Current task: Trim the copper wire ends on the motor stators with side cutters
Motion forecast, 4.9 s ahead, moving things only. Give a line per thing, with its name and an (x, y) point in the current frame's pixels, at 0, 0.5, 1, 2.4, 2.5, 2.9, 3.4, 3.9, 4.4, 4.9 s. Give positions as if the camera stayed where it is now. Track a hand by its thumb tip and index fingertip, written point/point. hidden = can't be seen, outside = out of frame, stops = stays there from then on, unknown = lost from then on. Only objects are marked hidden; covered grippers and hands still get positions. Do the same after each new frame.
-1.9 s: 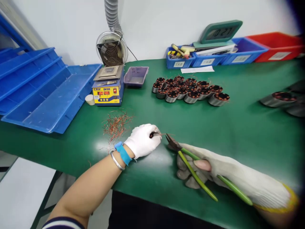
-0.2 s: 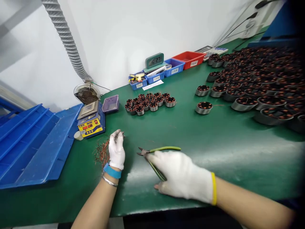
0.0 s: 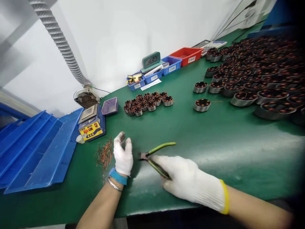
green-handled side cutters: (152, 157) (180, 143) (212, 127) stops
copper-wound motor stator: (138, 111) (138, 111) (138, 111) (149, 149) (150, 150) (150, 151) (149, 152) (150, 154) (149, 156) (149, 159)
left hand: (127, 139)/(122, 133) (217, 156)/(197, 127) (147, 146)/(129, 132) unknown

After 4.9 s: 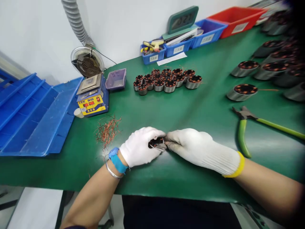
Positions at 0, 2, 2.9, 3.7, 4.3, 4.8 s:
green-handled side cutters: (248, 119) (248, 119) (248, 119) (248, 119) (248, 119) (191, 129)
copper-wound motor stator: (156, 143) (165, 147) (166, 142) (157, 138) (151, 133) (150, 131)
left hand: (164, 148)/(165, 136) (156, 136)/(162, 146) (164, 147)/(162, 128) (168, 146)/(160, 130) (152, 136)/(152, 137) (153, 132)/(153, 135)
right hand: (168, 141)/(169, 145) (175, 145)/(180, 154) (174, 141)/(178, 149) (170, 136)/(166, 136) unknown

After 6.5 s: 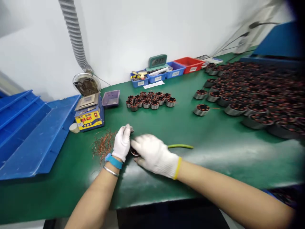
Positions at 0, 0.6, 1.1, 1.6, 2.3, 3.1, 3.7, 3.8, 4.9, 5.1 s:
copper-wound motor stator: (135, 151) (211, 118) stops
copper-wound motor stator: (171, 102) (171, 102) (171, 102) (171, 102) (171, 102) (171, 102) (171, 104) (173, 106) (144, 144) (147, 144)
left hand: (129, 126)/(132, 130) (132, 126)/(132, 129) (137, 129)/(134, 130) (142, 130)/(139, 131) (143, 133)/(140, 130) (155, 143)/(144, 129) (145, 135)/(133, 122) (145, 135)/(132, 124) (153, 149)/(146, 133) (155, 148)/(148, 135)
right hand: (137, 161)/(133, 146) (189, 133)/(190, 114) (195, 125)/(189, 123) (205, 118)/(202, 112) (178, 134)/(175, 116) (169, 153)/(162, 140) (167, 107)/(172, 102) (168, 106)/(174, 104) (150, 141)/(153, 146) (154, 141)/(159, 145)

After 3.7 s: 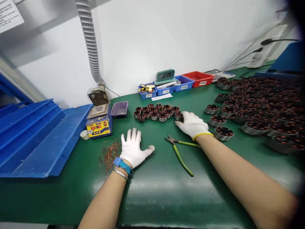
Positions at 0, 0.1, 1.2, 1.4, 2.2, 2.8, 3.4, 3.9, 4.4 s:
copper-wound motor stator: (180, 117) (182, 119) (152, 157) (154, 157) (154, 159) (156, 160) (152, 159) stops
left hand: (152, 147)/(140, 132) (153, 147)/(139, 134) (160, 162)/(153, 145) (162, 161)/(155, 147) (162, 167)/(152, 157) (162, 169)/(153, 157) (157, 168)/(151, 155) stops
right hand: (176, 120)/(181, 115) (177, 119)/(183, 117) (157, 154)/(161, 160) (162, 154)/(166, 159) (164, 155)/(171, 163) (168, 160)/(166, 160) (160, 161)/(159, 164) (163, 161)/(158, 142) (172, 158)/(167, 138)

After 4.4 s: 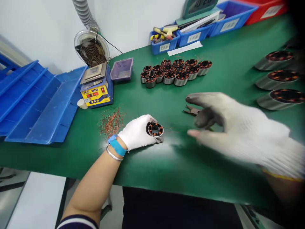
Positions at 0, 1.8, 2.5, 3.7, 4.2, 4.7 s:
copper-wound motor stator: (155, 130) (160, 133) (164, 133) (169, 133) (170, 136) (163, 138)
left hand: (162, 140)/(156, 126) (165, 136)/(166, 131) (166, 138)/(165, 130) (159, 116)/(162, 130) (171, 129)/(161, 142) (148, 109)/(157, 124)
right hand: (185, 130)/(182, 105) (181, 131)/(179, 132) (162, 137)/(172, 142) (177, 134)/(187, 144) (184, 130)/(184, 139) (175, 134)/(181, 142)

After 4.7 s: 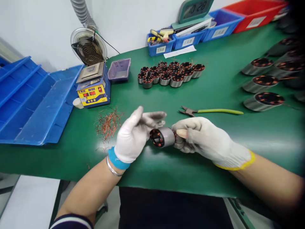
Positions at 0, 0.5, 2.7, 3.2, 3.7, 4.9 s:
green-handled side cutters: (195, 113) (195, 113) (168, 136) (165, 132) (168, 132) (168, 128)
copper-wound motor stator: (162, 137) (164, 134) (144, 121) (145, 122) (143, 129) hidden
left hand: (148, 108)/(156, 123) (171, 140)/(164, 133) (150, 119)/(150, 123) (150, 121)/(150, 124) (143, 113)/(144, 114) (141, 107)/(139, 106)
right hand: (173, 133)/(177, 141) (167, 130)/(174, 136) (173, 144)/(160, 133) (164, 142)/(154, 128) (168, 141)/(162, 132) (241, 81)/(258, 69)

